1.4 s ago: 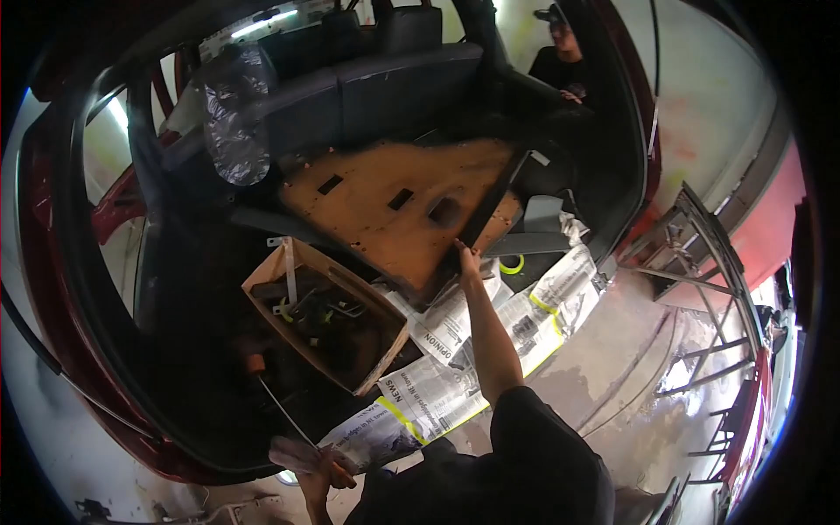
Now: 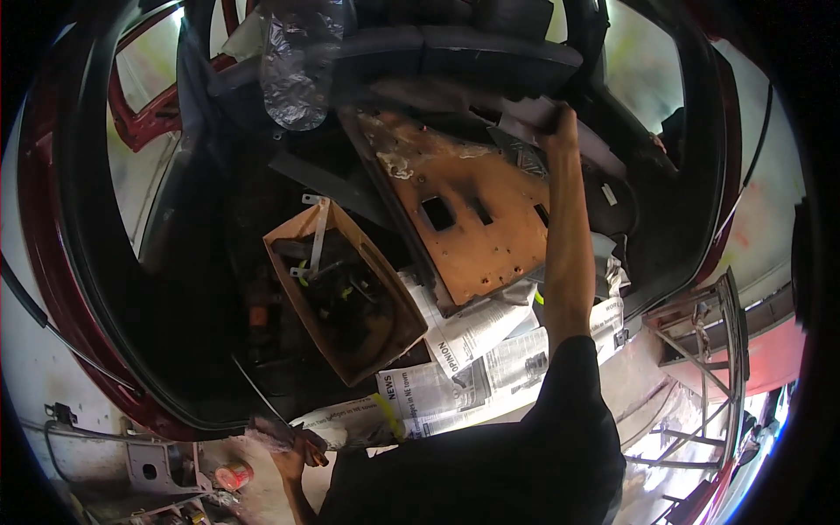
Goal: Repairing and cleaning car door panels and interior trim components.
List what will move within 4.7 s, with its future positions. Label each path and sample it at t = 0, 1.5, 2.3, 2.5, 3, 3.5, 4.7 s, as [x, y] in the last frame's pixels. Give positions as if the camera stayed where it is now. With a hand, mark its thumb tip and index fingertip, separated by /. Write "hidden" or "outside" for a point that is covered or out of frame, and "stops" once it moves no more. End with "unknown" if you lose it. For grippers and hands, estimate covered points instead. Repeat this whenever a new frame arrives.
door trim panel with brown backing: [505, 115] [416, 168] stops
grey door panel with stained brown backing: [470, 213] [496, 258] [477, 212] [456, 175] [460, 168] [448, 199] [529, 453]
orange-handled screwdriver: [278, 413] [298, 406] [279, 423] [282, 426] [297, 430] [302, 419] [307, 437]
pink cleaning cloth: [270, 434] [282, 414] [271, 437] [275, 441] [283, 442] [288, 431] [287, 430]
left hand: [300, 438]/[282, 427] [309, 417]/[297, 410] [295, 439]/[290, 436] [301, 442]/[288, 434] [308, 444]/[292, 431] [312, 434]/[303, 424] [307, 455]/[305, 446]
right hand: [555, 97]/[541, 90] [403, 258]/[419, 244] [413, 204]/[435, 181] [449, 183]/[451, 145] [482, 153]/[482, 106] [526, 216]/[547, 122] unknown

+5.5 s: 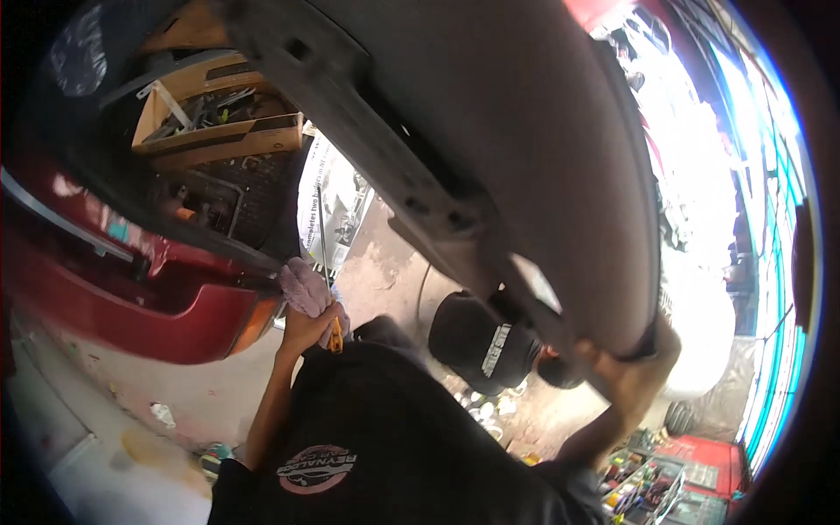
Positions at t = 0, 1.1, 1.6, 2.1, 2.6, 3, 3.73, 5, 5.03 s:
grey door panel with stained brown backing: [499, 164] [387, 421] [333, 467] [304, 480] [280, 470] [233, 449] [101, 387] [58, 295] [57, 295]
orange-handled screwdriver: [329, 289] [275, 413] [180, 415] [183, 431] [166, 435] [141, 428] [56, 380] [49, 189] [51, 186]
pink cleaning cloth: [308, 291] [260, 398] [177, 396] [180, 412] [166, 417] [145, 416] [66, 379] [60, 161] [63, 158]
left hand: [339, 309]/[330, 297] [277, 432]/[265, 404] [189, 425]/[184, 407] [194, 435]/[189, 420] [182, 442]/[176, 424] [161, 435]/[155, 420] [75, 386]/[73, 380] [58, 179]/[61, 172] [61, 173]/[64, 166]
right hand: [577, 346]/[620, 300] [399, 501]/[420, 496] [349, 514]/[356, 511] [310, 513]/[325, 508] [302, 523]/[313, 519] [263, 514]/[283, 513] [122, 439]/[137, 434] [51, 321]/[60, 322] [50, 320]/[58, 321]

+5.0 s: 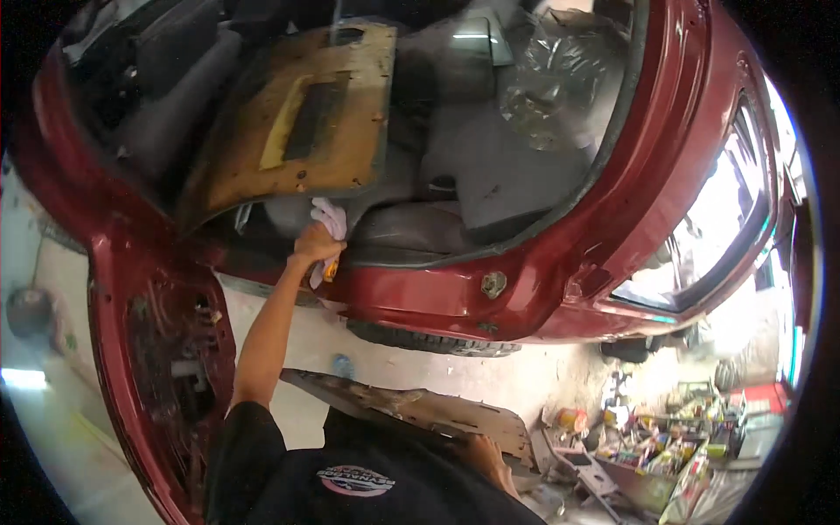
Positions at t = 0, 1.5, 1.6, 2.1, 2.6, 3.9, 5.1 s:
grey door panel with stained brown backing: [427, 413] [427, 414] [433, 417] [455, 442] [454, 445] [420, 449] [464, 508]
orange-handled screwdriver: [331, 266] [360, 210] stops
pink cleaning cloth: [328, 223] [322, 332] [355, 351] [458, 355] [471, 343] [303, 416] [328, 460]
left hand: [344, 248]/[324, 236] [330, 344]/[328, 334] [359, 364]/[359, 355] [437, 361]/[440, 349] [450, 336]/[455, 325] [305, 418]/[294, 407] [342, 457]/[367, 427]
right hand: [451, 446]/[455, 439] [447, 445]/[450, 438] [450, 446]/[456, 440] [464, 464]/[467, 461] [466, 475]/[466, 473] [489, 476]/[494, 469] outside

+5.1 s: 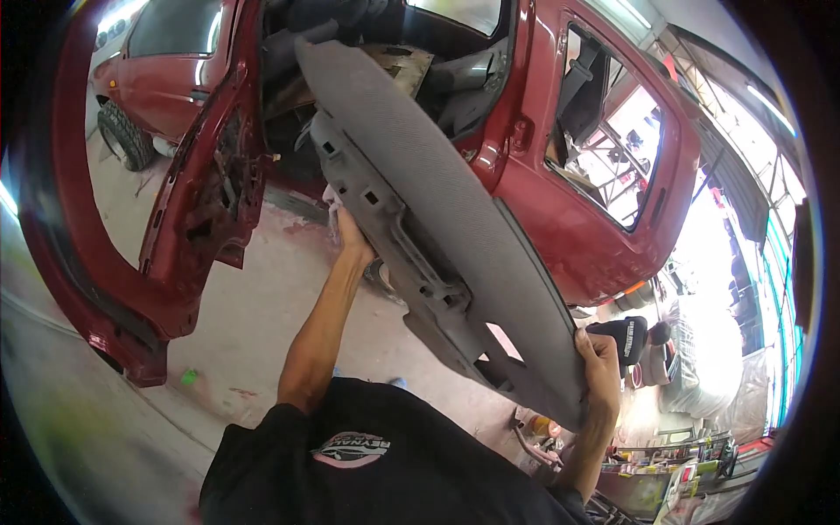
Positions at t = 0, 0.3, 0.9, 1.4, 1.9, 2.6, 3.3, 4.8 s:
grey door panel with stained brown backing: [440, 236] [501, 237] [526, 241] [537, 304] [560, 343] [573, 365] [596, 374] [593, 320]
pink cleaning cloth: [333, 210] [388, 162] [438, 136] [461, 196] [403, 202] [449, 244] [407, 255] [418, 316]
left hand: [350, 193]/[375, 184] [407, 167]/[423, 164] [459, 148]/[455, 129] [471, 216]/[469, 194] [433, 254]/[432, 239] [454, 268]/[453, 240] [423, 271]/[415, 254] [436, 329]/[434, 326]
right hand: [576, 329]/[571, 356] [547, 338]/[557, 316] [591, 289]/[579, 260] [638, 214]/[596, 270] [640, 246]/[585, 314] [679, 282]/[624, 349] [732, 301]/[684, 362] [727, 240]/[686, 301]

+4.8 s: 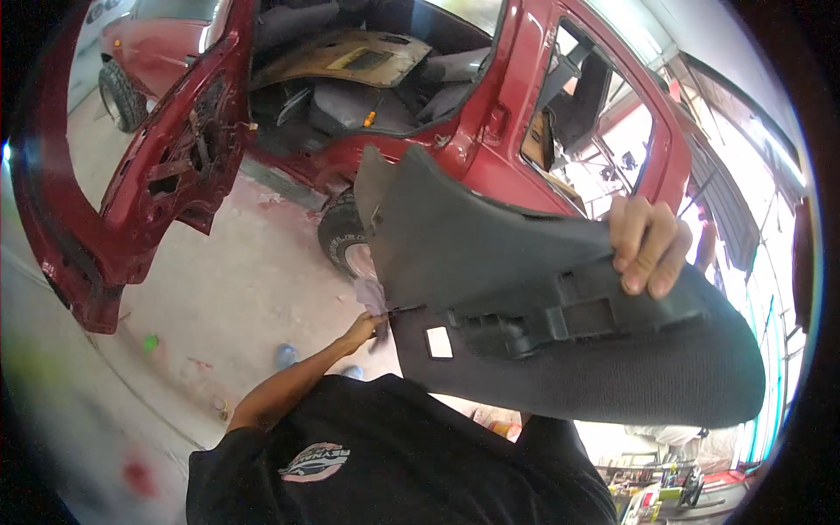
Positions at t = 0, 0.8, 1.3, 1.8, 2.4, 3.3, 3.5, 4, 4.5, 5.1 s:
grey door panel with stained brown backing: [538, 308] [506, 316] [517, 334] [551, 349] [527, 282] [514, 251] [439, 201] [264, 186] [208, 195] [237, 231]
pink cleaning cloth: [371, 299] [367, 278] [352, 192] [338, 232] [373, 316] [320, 295] [343, 349] hidden hidden hidden
left hand: [388, 315]/[387, 313] [376, 290]/[379, 290] [361, 185]/[362, 176] [341, 249]/[353, 238] [371, 308]/[362, 297] [309, 299]/[310, 283] [365, 345]/[332, 289] [268, 310]/[233, 298] [121, 268]/[115, 283] [139, 239]/[127, 242]
right hand: [714, 229]/[659, 296] [733, 289]/[676, 352] [747, 358]/[658, 432] [724, 334]/[660, 393] [640, 191]/[593, 242] [572, 116]/[512, 153] [479, 64]/[410, 86] [390, 60]/[319, 96] [373, 54]/[329, 48] [336, 231]/[343, 222]

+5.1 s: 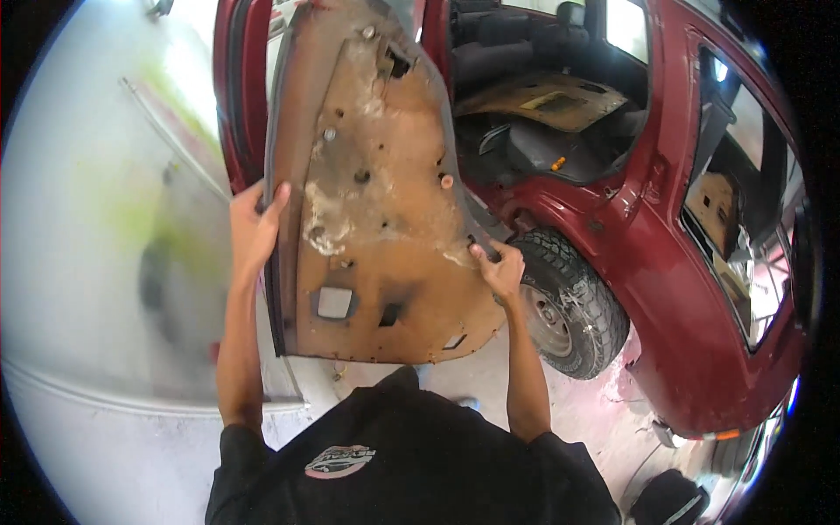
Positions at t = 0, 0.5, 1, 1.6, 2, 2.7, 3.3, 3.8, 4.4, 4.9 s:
grey door panel with stained brown backing: [374, 210] [387, 245] [403, 285] [423, 303] [431, 288] [427, 282] [420, 274] [426, 278] [427, 259] [429, 230]
left hand: [289, 183]/[286, 185] [295, 166]/[300, 171] [331, 175]/[333, 179] [336, 180]/[337, 183] [327, 177]/[330, 181] [327, 176]/[331, 178] [327, 179]/[331, 183] [319, 178]/[322, 181] [331, 183]/[335, 185] [338, 190]/[339, 195]
right hand: [472, 245]/[487, 243] [489, 241]/[503, 250] [487, 237]/[507, 236] [493, 251]/[508, 241] [530, 245]/[522, 257] [545, 321]/[552, 315] [557, 324]/[564, 319] [572, 336]/[562, 331] [592, 305]/[593, 301] [487, 175]/[494, 165]

